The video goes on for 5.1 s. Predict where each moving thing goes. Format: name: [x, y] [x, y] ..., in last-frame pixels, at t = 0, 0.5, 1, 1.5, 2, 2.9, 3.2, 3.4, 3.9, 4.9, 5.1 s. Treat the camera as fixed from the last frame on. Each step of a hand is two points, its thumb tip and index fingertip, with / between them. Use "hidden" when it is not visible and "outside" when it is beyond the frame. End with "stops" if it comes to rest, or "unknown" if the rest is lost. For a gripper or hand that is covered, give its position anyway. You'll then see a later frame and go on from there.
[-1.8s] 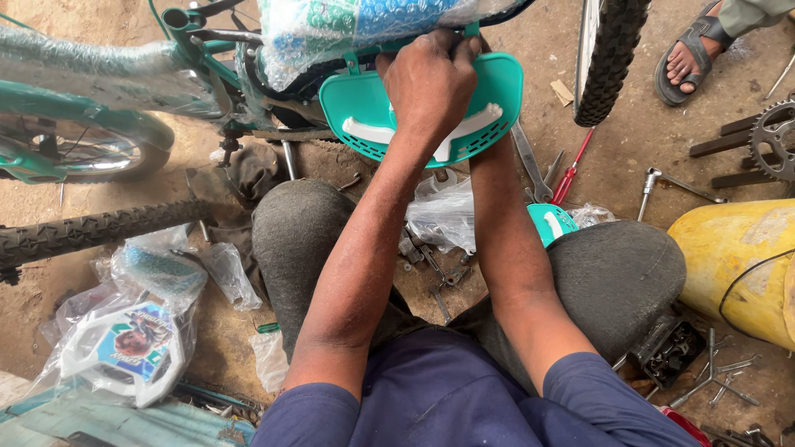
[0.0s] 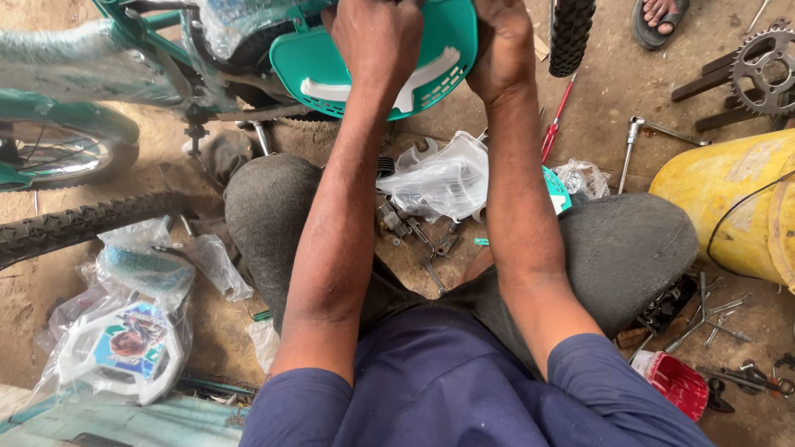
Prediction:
teal and white plastic footrest: [373, 62] [378, 70] [358, 55] [372, 30] [370, 26] [370, 35] [362, 33] [356, 32] [350, 31] stops
red screwdriver: [553, 127] [553, 127] [553, 127] [557, 126] [549, 127] [443, 73] [446, 64] [430, 83] [443, 109] [436, 127] [456, 122]
left hand: outside [413, 1]/[401, 3] outside/[400, 10] [438, 15]/outside [440, 14]/[422, 4] [430, 34]/[420, 28] [413, 35]/[419, 19] [426, 30]/[419, 15] [424, 8]/[403, 17] [433, 3]/[414, 19] [432, 5]/[415, 17]
right hand: outside [455, 19]/[453, 2] [456, 20]/[459, 19] [541, 130]/[554, 128] [537, 139]/[539, 143] [464, 86]/[453, 62] [459, 81]/[452, 55] [439, 109]/[437, 81] [436, 161]/[457, 127] [416, 170]/[444, 136] [455, 153]/[481, 132]

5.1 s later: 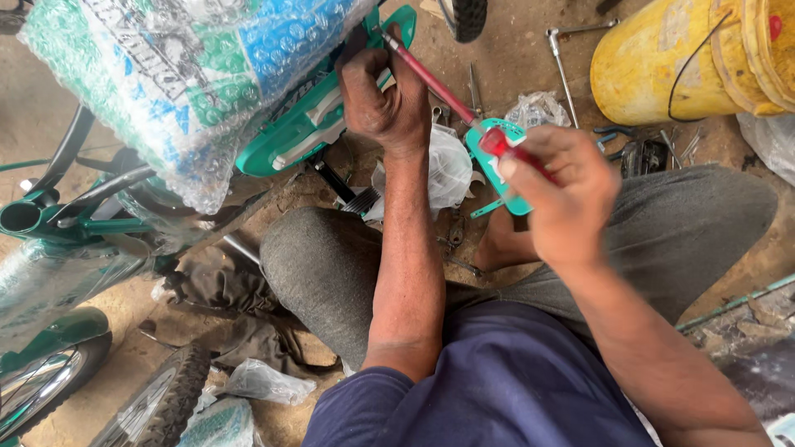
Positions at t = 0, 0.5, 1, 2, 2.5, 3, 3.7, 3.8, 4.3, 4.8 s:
red screwdriver: [484, 134] [482, 140] [478, 133] [471, 139] stops
right hand: [510, 166]/[529, 133] [494, 185]/[490, 149] [498, 165]/[507, 130] [479, 183]/[467, 154] [491, 162]/[507, 129] [496, 167]/[489, 140] [474, 186]/[486, 142] [487, 172]/[502, 141] [490, 178]/[494, 141] [499, 166]/[487, 143]

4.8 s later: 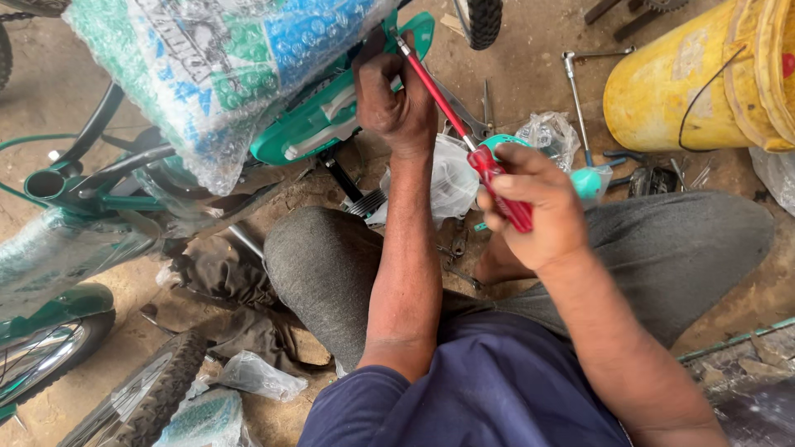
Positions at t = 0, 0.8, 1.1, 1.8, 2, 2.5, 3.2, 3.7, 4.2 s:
teal and white plastic footrest: [339, 102] [329, 118] [341, 97] [353, 103] [354, 113] [353, 110] [358, 107] [357, 106] [351, 110]
red screwdriver: [475, 151] [487, 147] [471, 175] [391, 232] [391, 234] [374, 237] [373, 231] [370, 230] [376, 218]
left hand: [409, 47]/[400, 70] [388, 67]/[381, 79] [298, 117]/[262, 123] [302, 116]/[290, 108] [305, 115]/[299, 111] [299, 118]/[295, 114] [305, 118]/[298, 115] [304, 118]/[300, 117] [299, 120]/[292, 114]
right hand: [503, 180]/[494, 157] [526, 164]/[494, 152] [475, 220]/[477, 172] [403, 276]/[408, 236] [397, 280]/[403, 238] [387, 285]/[390, 245] [382, 275]/[384, 240] [386, 270]/[379, 244] [394, 261]/[383, 225]

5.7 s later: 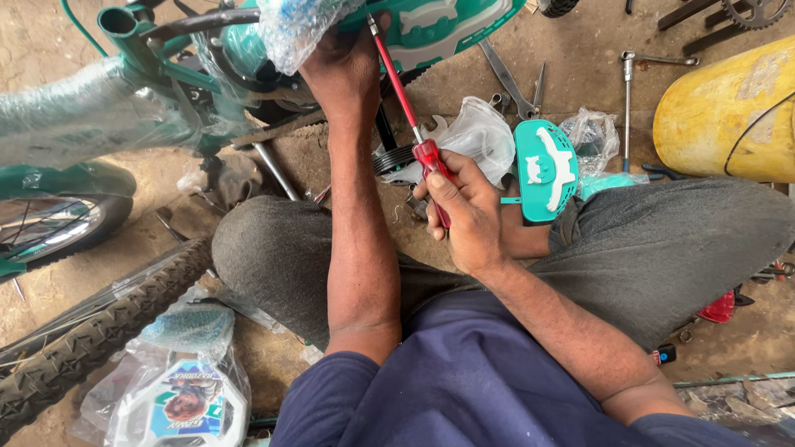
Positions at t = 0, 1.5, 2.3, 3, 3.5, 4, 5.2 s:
teal and white plastic footrest: [432, 25] [437, 28] [448, 40] stops
red screwdriver: [421, 143] [415, 144] [432, 146] [432, 223] [498, 123] [499, 125] hidden
left hand: [380, 20]/[369, 12] [373, 22]/[363, 12] [358, 64]/[348, 62] [314, 58]/[331, 61] [447, 123]/[446, 110] [459, 126]/[456, 115] [456, 124]/[450, 117]
right hand: [435, 178]/[429, 155] [435, 161]/[415, 152] [440, 180]/[429, 153] [434, 238]/[417, 212] [515, 155]/[530, 120] [522, 144]/[533, 116] [484, 213]/[487, 208]

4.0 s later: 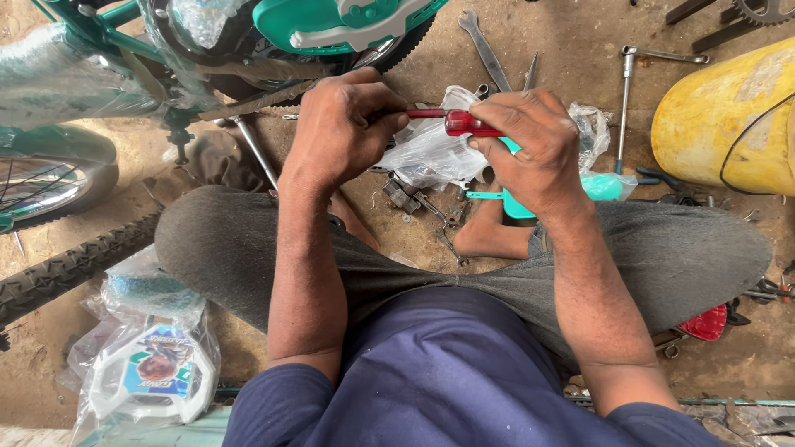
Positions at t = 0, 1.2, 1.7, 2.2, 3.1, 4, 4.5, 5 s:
teal and white plastic footrest: [350, 19] [350, 19] [351, 13] [355, 14] [354, 20] [365, 16] [373, 13] [379, 11]
red screwdriver: [447, 119] hidden [377, 140] [364, 140] [354, 138] [339, 146] stops
left hand: [405, 117]/[403, 106] [424, 116]/[420, 108] [323, 30]/[280, 8] [319, 12]/[316, 7] [314, 10]/[313, 3] [313, 17]/[308, 9] [318, 13]/[313, 6] [318, 14]/[317, 10]
right hand: [473, 140]/[480, 111] [456, 208]/[460, 204] [386, 184]/[394, 135] [365, 191]/[375, 143] [397, 164]/[336, 148] [369, 148]/[326, 161] [356, 157]/[328, 161] [356, 155]/[323, 164]

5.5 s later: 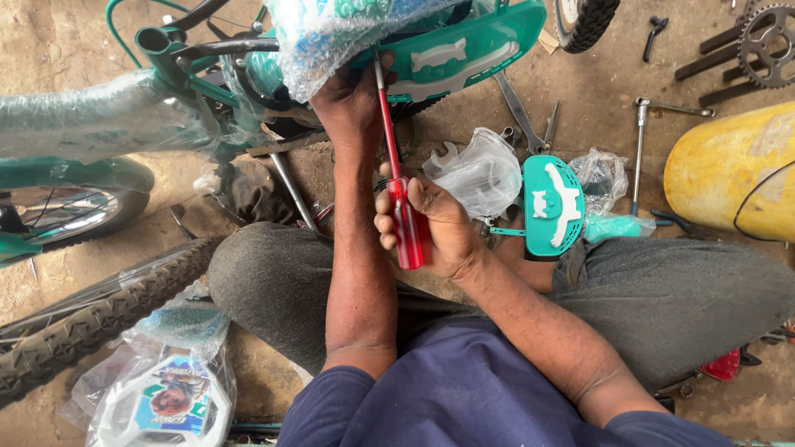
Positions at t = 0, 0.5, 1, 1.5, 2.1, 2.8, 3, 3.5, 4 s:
teal and white plastic footrest: [443, 60] [443, 56] [436, 54] [439, 55] [438, 57] [425, 51] [425, 51] [420, 55] [407, 68]
red screwdriver: [396, 178] [395, 174] [393, 172] [396, 172] [419, 166] [457, 237] stops
left hand: [380, 57]/[375, 48] [382, 55]/[375, 44] [379, 51]/[370, 39] [380, 52]/[371, 43] [379, 55]/[370, 42] [260, 31]/[203, 17] [329, 29]/outside [364, 17]/outside [346, 26]/outside
right hand: [419, 180]/[388, 171] [403, 151]/[387, 167] [401, 132]/[383, 153] [402, 125]/[385, 141] [415, 107]/[382, 102] [472, 136]/[469, 126] [521, 35]/[526, 23] outside [460, 11]/[478, 0]

